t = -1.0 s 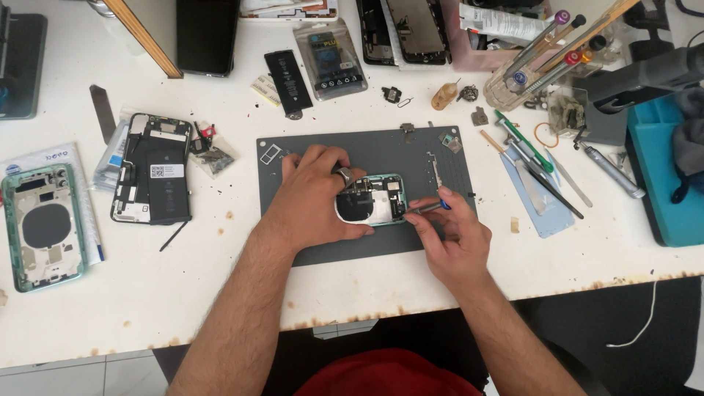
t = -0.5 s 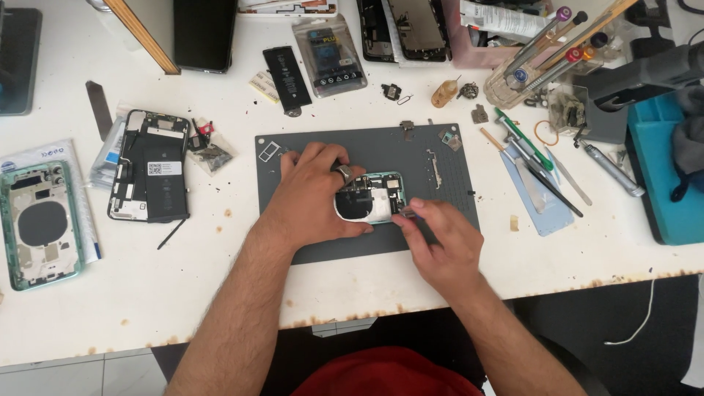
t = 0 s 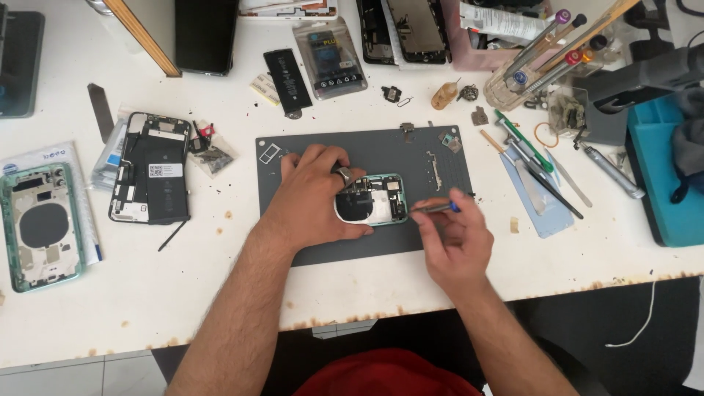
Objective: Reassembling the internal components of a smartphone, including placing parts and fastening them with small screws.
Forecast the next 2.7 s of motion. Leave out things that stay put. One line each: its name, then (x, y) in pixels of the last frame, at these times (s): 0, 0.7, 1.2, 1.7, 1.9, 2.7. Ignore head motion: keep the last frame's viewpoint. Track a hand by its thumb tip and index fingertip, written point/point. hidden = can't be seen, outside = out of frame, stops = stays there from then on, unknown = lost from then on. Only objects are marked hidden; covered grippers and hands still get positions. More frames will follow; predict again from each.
small screwdriver with blue cap: (436, 208) (417, 213) (411, 215) (416, 215) (420, 215) (467, 194)
right hand: (421, 220)/(451, 189) (408, 221)/(424, 196) (399, 223)/(417, 200) (405, 223)/(424, 201) (406, 224)/(429, 197) (444, 205)/(510, 162)

